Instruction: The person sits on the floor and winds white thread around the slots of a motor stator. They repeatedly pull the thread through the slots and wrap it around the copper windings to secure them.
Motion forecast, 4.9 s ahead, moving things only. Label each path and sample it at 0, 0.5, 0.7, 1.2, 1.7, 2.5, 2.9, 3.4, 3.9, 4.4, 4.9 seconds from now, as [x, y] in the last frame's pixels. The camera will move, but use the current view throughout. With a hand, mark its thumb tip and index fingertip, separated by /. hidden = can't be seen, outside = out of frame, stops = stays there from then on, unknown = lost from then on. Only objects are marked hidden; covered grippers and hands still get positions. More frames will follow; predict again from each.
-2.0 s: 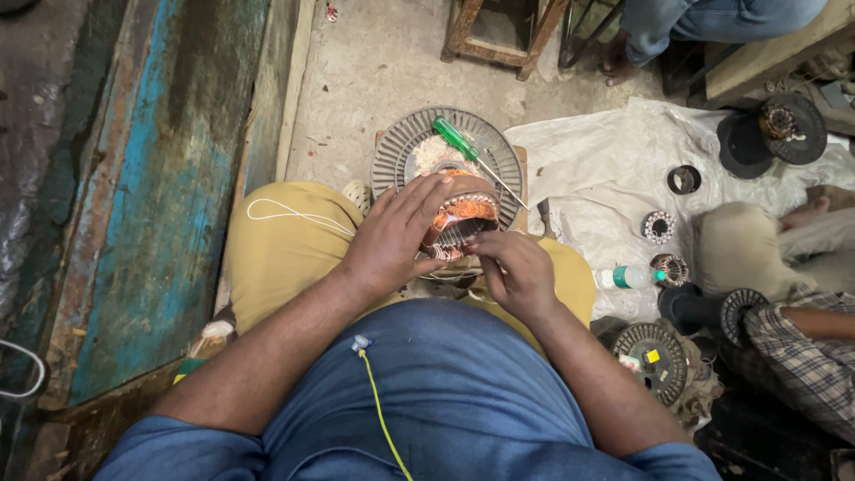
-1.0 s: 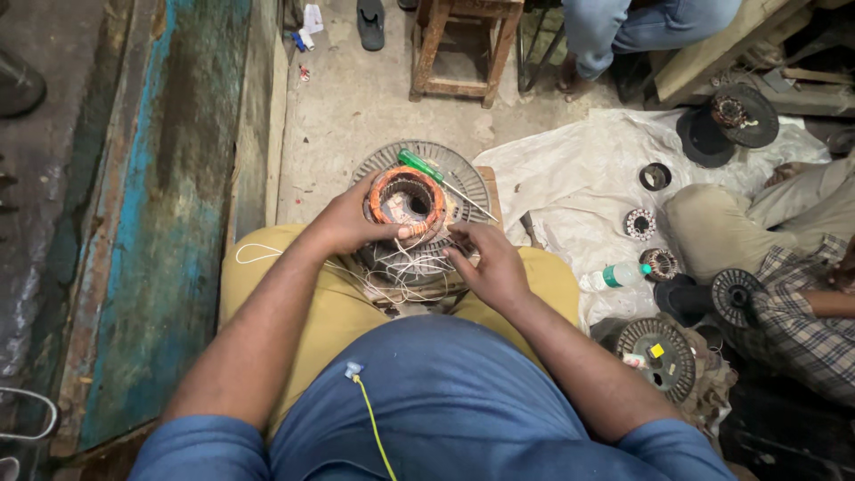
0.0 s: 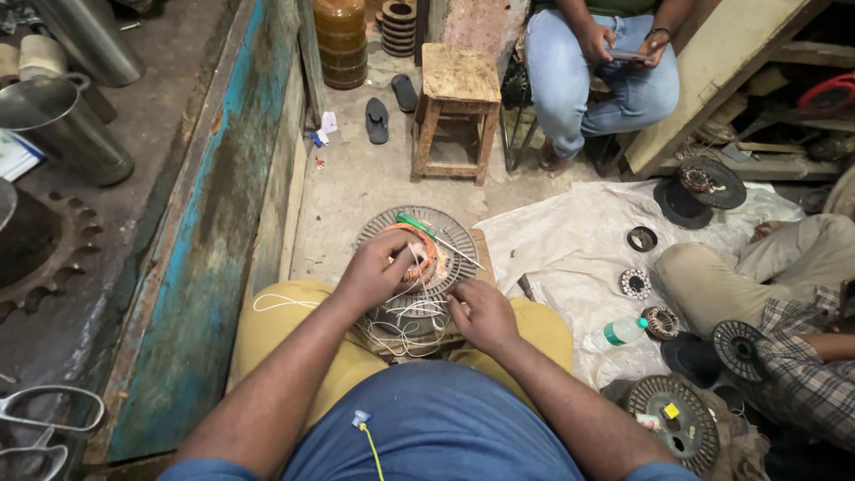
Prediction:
white thread: [405, 314] [390, 290] [378, 276] [422, 247] [427, 281] [434, 289] [423, 243] [439, 273] [433, 255] [440, 242] [432, 264]
left hand: [415, 249]/[417, 245] [408, 222]/[422, 232] [404, 223]/[420, 229] [402, 252]/[419, 237] [389, 238]/[402, 214] [377, 269]/[389, 243] [336, 277]/[339, 247] [366, 267]/[379, 249] [380, 273]/[393, 258] [392, 284]/[405, 281] [400, 304]/[414, 295]
right hand: [450, 299]/[455, 298] [540, 338]/[545, 346] [572, 360]/[576, 366] [789, 448]/[800, 446] unknown

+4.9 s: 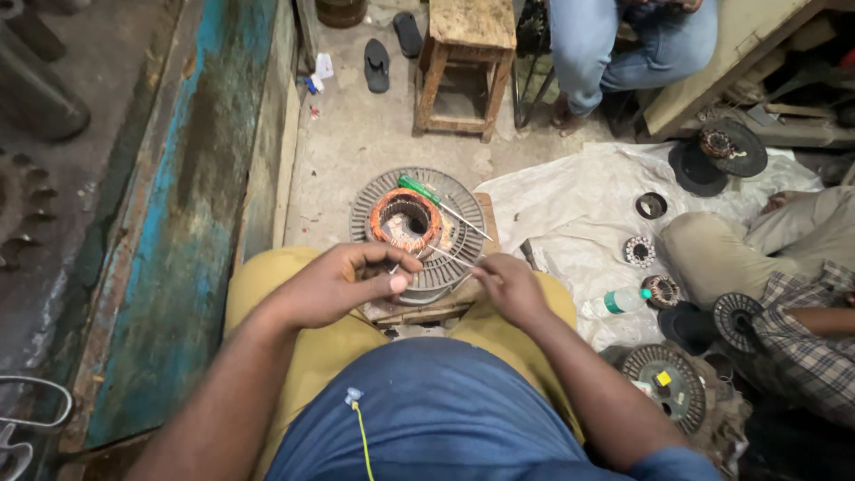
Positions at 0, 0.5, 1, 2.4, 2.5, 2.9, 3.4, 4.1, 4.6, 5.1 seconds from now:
white thread: [448, 258] [486, 270] [484, 293] [540, 308] [583, 320] stops
left hand: [402, 282]/[417, 271] [401, 266]/[419, 253] [412, 299]/[430, 281] [424, 229]/[422, 188] [430, 216]/[425, 173] [575, 331]/[629, 248] [708, 404]/[795, 343] [668, 380]/[732, 317] [458, 244]/[459, 203] [406, 279]/[397, 220]

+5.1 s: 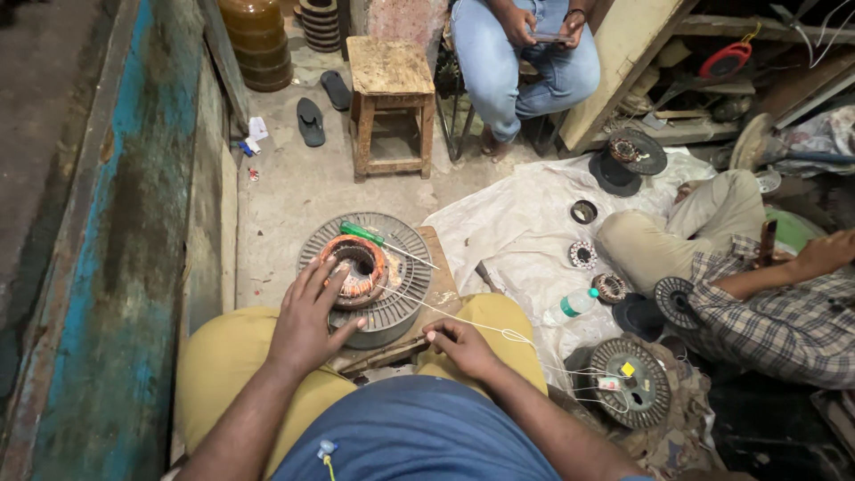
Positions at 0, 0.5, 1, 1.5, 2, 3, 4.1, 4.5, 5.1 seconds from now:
white thread: [501, 333] [489, 331] [486, 342] [486, 342] [486, 342] [493, 326] [439, 327] [490, 334] [496, 331]
left hand: [361, 322]/[343, 266] [368, 321]/[341, 265] [238, 317]/[279, 211] outside/[122, 190] [299, 360]/[184, 236] [378, 295]/[338, 237] [379, 296]/[334, 237] [378, 294]/[333, 235] [381, 292]/[310, 231]
right hand: [427, 334]/[421, 330] [447, 318]/[437, 325] [698, 276]/[613, 237] [775, 300]/[682, 218] [651, 330]/[659, 219] [421, 324]/[414, 315] [470, 354]/[468, 322] [403, 322]/[405, 289] [400, 312]/[393, 312]

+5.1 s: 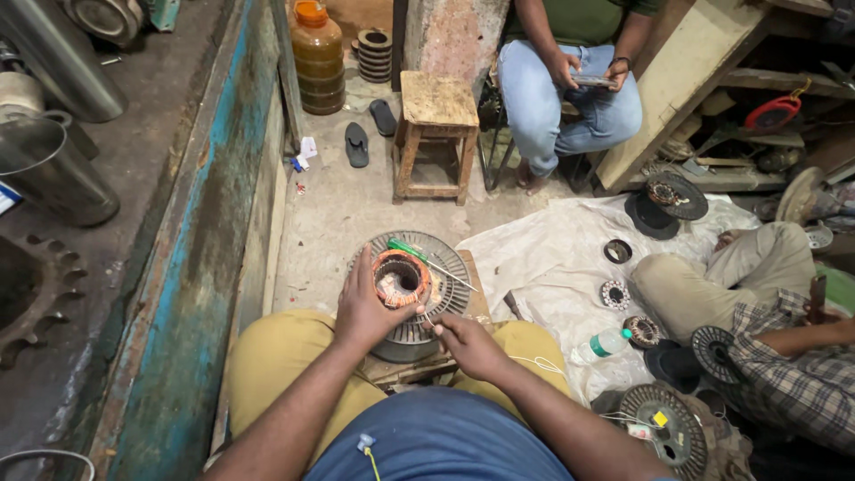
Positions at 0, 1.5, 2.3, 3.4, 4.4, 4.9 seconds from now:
white thread: [528, 359] [529, 356] [530, 362] [373, 326] [329, 367] [363, 338]
left hand: [421, 308]/[363, 245] [411, 316]/[392, 247] [411, 311]/[396, 243] [159, 290]/[198, 280] [487, 413]/[489, 381] [291, 285]/[293, 254]
right hand: [437, 330]/[429, 330] [428, 308]/[422, 323] [439, 329]/[430, 337] [646, 365]/[637, 356] [490, 402]/[486, 389] [584, 352]/[586, 340]

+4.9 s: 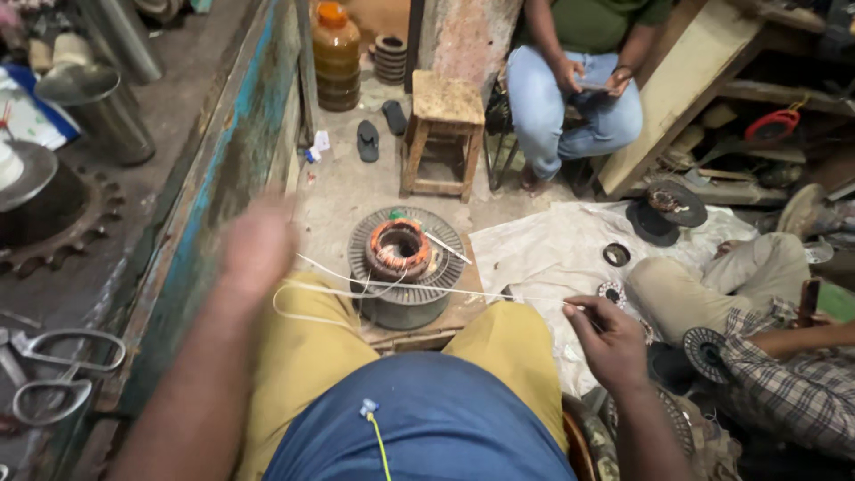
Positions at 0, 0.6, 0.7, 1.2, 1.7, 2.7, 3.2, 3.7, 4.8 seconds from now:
white thread: [361, 290] [369, 290] [336, 284] [327, 300] [341, 289] [304, 298] [327, 292] [306, 294] [323, 298]
left hand: [299, 234]/[302, 208] [331, 262]/[330, 255] [271, 245]/[264, 236] [474, 366]/[481, 339] [306, 253]/[307, 253] [445, 317]/[437, 317] [282, 235]/[274, 236] [426, 315]/[425, 275] [376, 329]/[375, 328]
right hand: [563, 312]/[565, 303] [559, 328]/[558, 321] [594, 314]/[594, 308] [477, 348]/[476, 338] [582, 315]/[582, 308] [506, 335]/[507, 327] [585, 320]/[586, 314] [493, 339]/[494, 328] [542, 325]/[543, 319]

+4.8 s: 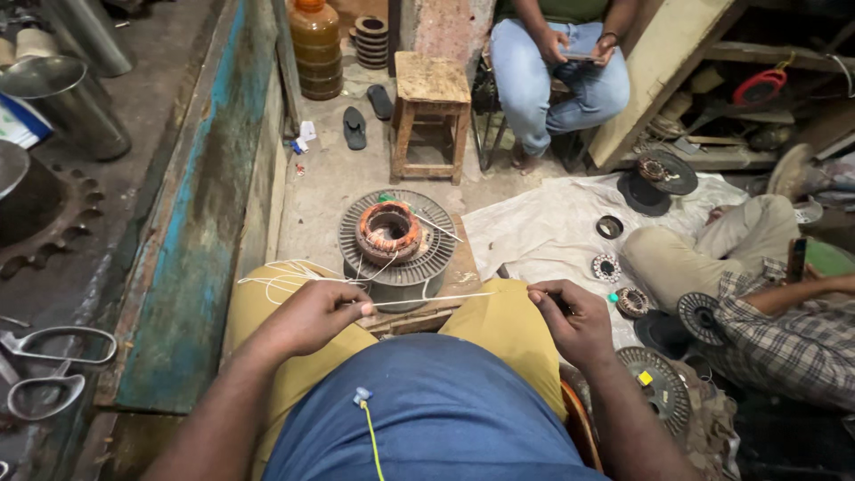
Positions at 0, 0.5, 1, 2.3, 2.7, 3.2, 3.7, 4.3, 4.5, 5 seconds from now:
white thread: [314, 282] [297, 291] [304, 290] [306, 290] [308, 296] [307, 286] [304, 283] [303, 278] [302, 277] [298, 260]
left hand: [369, 309]/[368, 309] [422, 335]/[437, 302] [417, 323]/[425, 319] [411, 317]/[412, 321] [413, 328]/[413, 332] [418, 320]/[418, 326] [424, 307]/[426, 312] [426, 322]/[435, 327] [423, 319]/[434, 324] [408, 275]/[413, 254]
right hand: [534, 294]/[535, 289] [464, 334]/[466, 325] [476, 320]/[482, 318] [558, 237]/[600, 207] [561, 187]/[587, 135] [440, 306]/[434, 297] [473, 317]/[469, 314] [477, 297]/[476, 288] [486, 268]/[487, 261] [521, 209]/[527, 204]

